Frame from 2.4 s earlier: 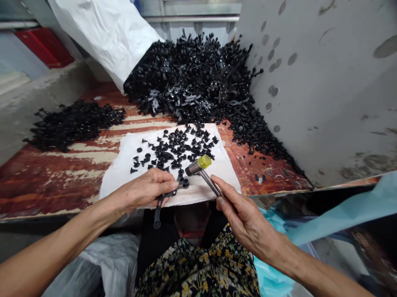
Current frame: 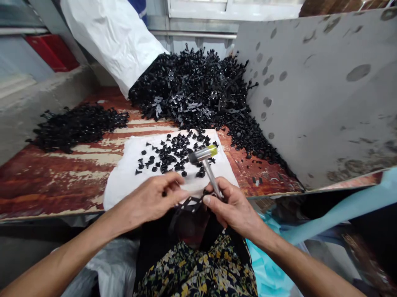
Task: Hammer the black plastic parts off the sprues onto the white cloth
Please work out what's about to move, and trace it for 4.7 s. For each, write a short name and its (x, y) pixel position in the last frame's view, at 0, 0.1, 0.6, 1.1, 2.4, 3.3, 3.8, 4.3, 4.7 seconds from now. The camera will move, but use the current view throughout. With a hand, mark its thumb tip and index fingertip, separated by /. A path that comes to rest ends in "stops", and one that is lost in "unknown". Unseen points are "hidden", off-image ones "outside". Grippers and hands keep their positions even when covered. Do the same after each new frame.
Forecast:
small mallet with yellow and black tips: (214, 183) (225, 181) (209, 190) (205, 183) (218, 185) (212, 175) (203, 171) (208, 163) (201, 175)
black plastic cross-shaped strap part: (192, 203) (196, 193) (186, 201) (184, 192) (179, 191) (178, 190) (176, 191) (176, 192) (187, 207)
left hand: (189, 193)/(181, 197) (177, 183)/(174, 187) (195, 183)/(182, 197) (193, 175)/(183, 186) (187, 176)/(178, 186) (184, 175)/(174, 186) (184, 178)/(171, 187) (183, 179)/(171, 188) (192, 187)/(182, 198)
right hand: (203, 194)/(208, 193) (209, 188)/(214, 188) (197, 198)/(201, 200) (193, 192)/(199, 194) (212, 192)/(209, 199) (217, 187)/(206, 165) (218, 187)/(200, 165) (221, 186)/(205, 160) (199, 184)/(199, 185)

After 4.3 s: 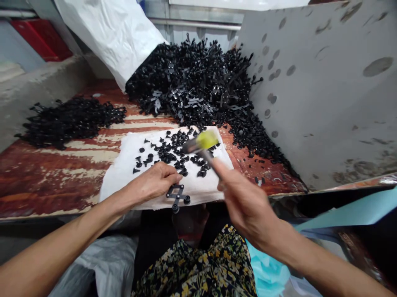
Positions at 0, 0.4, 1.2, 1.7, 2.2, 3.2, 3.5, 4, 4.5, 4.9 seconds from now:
small mallet with yellow and black tips: (211, 162) (203, 174) (218, 173) (217, 173) (217, 173) (216, 173) (213, 173) (203, 164) (215, 154) (250, 162)
black plastic cross-shaped strap part: (176, 191) (187, 208) (168, 183) (169, 181) (168, 180) (168, 179) (166, 179) (166, 180) (168, 181) (134, 144)
left hand: (183, 177)/(171, 187) (193, 186)/(182, 198) (186, 170)/(173, 179) (185, 171)/(174, 180) (186, 171)/(173, 181) (181, 169)/(171, 180) (181, 170)/(170, 181) (181, 171)/(170, 179) (183, 172)/(170, 181) (148, 129)/(138, 137)
right hand: (224, 186)/(208, 159) (200, 183)/(200, 185) (212, 181)/(210, 185) (214, 181)/(211, 185) (214, 181)/(212, 185) (213, 181)/(210, 185) (215, 182)/(203, 174) (215, 179)/(196, 156) (221, 175)/(206, 146) (243, 158)/(243, 159)

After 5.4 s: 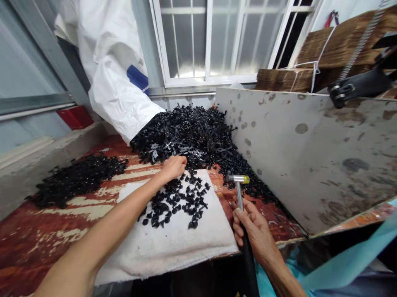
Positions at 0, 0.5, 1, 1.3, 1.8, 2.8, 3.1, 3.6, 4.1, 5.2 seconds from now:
small mallet with yellow and black tips: (240, 204) (240, 203) (241, 204) (246, 224) (237, 254) (226, 244) (215, 234) (219, 227) (221, 218) (229, 223)
black plastic cross-shaped strap part: hidden hidden (200, 163) (218, 242) (199, 260) (174, 238) (174, 233) (173, 236) stops
left hand: (181, 165)/(185, 167) (184, 169)/(191, 171) (196, 168)/(193, 167) (212, 241)/(208, 241) (196, 252)/(193, 254) (189, 227)/(175, 236) (185, 222)/(172, 231) (184, 226)/(174, 234) (185, 227)/(173, 238) (187, 228)/(175, 240)
right hand: (233, 205)/(233, 202) (235, 206)/(231, 201) (237, 206)/(235, 205) (242, 221)/(237, 221) (219, 256)/(221, 259) (229, 262)/(220, 233) (221, 253)/(209, 222) (225, 244)/(214, 216) (226, 235)/(216, 211) (231, 237)/(224, 214)

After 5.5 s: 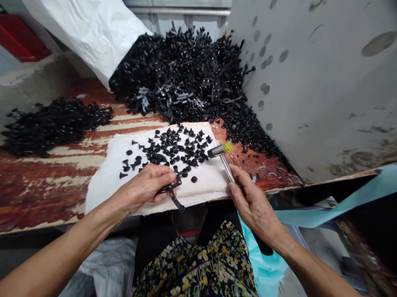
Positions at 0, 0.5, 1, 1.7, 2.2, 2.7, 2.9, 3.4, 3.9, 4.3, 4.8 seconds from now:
small mallet with yellow and black tips: (229, 173) (218, 177) (210, 175) (222, 166) (212, 162) (211, 167) (211, 166) (233, 181) (232, 183) (227, 183) (223, 182)
black plastic cross-shaped strap part: (172, 184) (172, 183) (170, 183) (171, 187) (188, 190) (187, 189) (180, 185) (181, 179) stops
left hand: (184, 176)/(174, 187) (180, 177)/(174, 185) (180, 180)/(172, 186) (185, 185)/(172, 194) (183, 179)/(177, 173) (195, 190)/(188, 186) (190, 181)/(181, 181) (183, 176)/(181, 181) (185, 176)/(184, 182) (187, 176)/(184, 180) (188, 174)/(184, 186)
right hand: (230, 184)/(225, 164) (224, 192)/(215, 166) (224, 196)/(208, 165) (218, 184)/(207, 167) (201, 174)/(206, 178) (199, 177)/(203, 184) (206, 177)/(208, 184) (224, 186)/(225, 196) (224, 190)/(222, 197) (228, 194)/(219, 188) (238, 205)/(221, 174)

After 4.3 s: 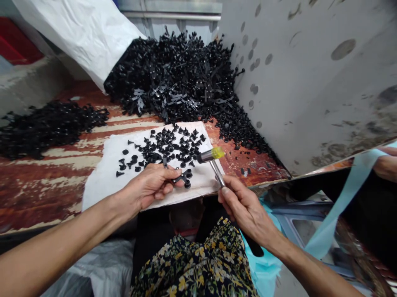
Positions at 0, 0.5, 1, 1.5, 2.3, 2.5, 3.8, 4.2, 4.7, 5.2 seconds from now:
small mallet with yellow and black tips: (220, 177) (214, 175) (203, 178) (219, 175) (217, 177) (217, 176) (216, 176) (216, 176) (215, 177) (202, 165)
left hand: (182, 172)/(179, 176) (182, 170)/(179, 181) (182, 171)/(177, 178) (189, 177)/(176, 187) (187, 167)/(174, 175) (185, 167)/(174, 175) (186, 166)/(173, 175) (186, 167)/(173, 175) (181, 169)/(170, 177) (182, 169)/(170, 175)
right hand: (221, 187)/(212, 183) (229, 196)/(212, 167) (227, 199)/(210, 170) (221, 185)/(216, 166) (220, 186)/(214, 168) (220, 186)/(214, 168) (219, 185)/(214, 168) (220, 185)/(214, 168) (219, 186)/(212, 169) (215, 179)/(197, 156)

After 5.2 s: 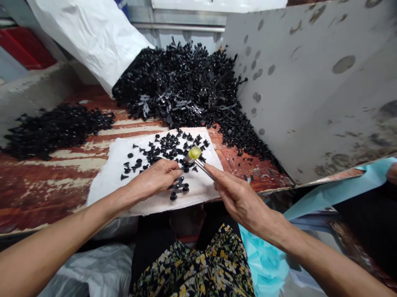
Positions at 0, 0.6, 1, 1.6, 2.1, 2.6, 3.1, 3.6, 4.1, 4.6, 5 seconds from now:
small mallet with yellow and black tips: (207, 171) (202, 168) (202, 168) (214, 159) (213, 170) (215, 180) (214, 180) (210, 173) (209, 170) (220, 179) (221, 179)
black plastic cross-shaped strap part: (176, 183) (176, 183) (176, 183) (175, 183) (191, 201) (184, 194) (174, 199) (162, 206) (163, 190) (170, 184) (170, 183)
left hand: (186, 173)/(174, 179) (185, 172)/(174, 179) (184, 172)/(173, 179) (185, 173)/(174, 180) (197, 187)/(184, 198) (189, 183)/(182, 197) (190, 182)/(177, 192) (176, 194)/(167, 204) (182, 179)/(171, 189) (188, 173)/(177, 183) (188, 173)/(177, 183)
right hand: (219, 185)/(202, 161) (219, 183)/(201, 160) (220, 184)/(202, 160) (225, 178)/(210, 151) (206, 183)/(208, 183) (204, 190)/(207, 194) (217, 190)/(214, 196) (220, 185)/(210, 176) (215, 180)/(206, 173) (225, 188)/(215, 184) (225, 188)/(216, 184)

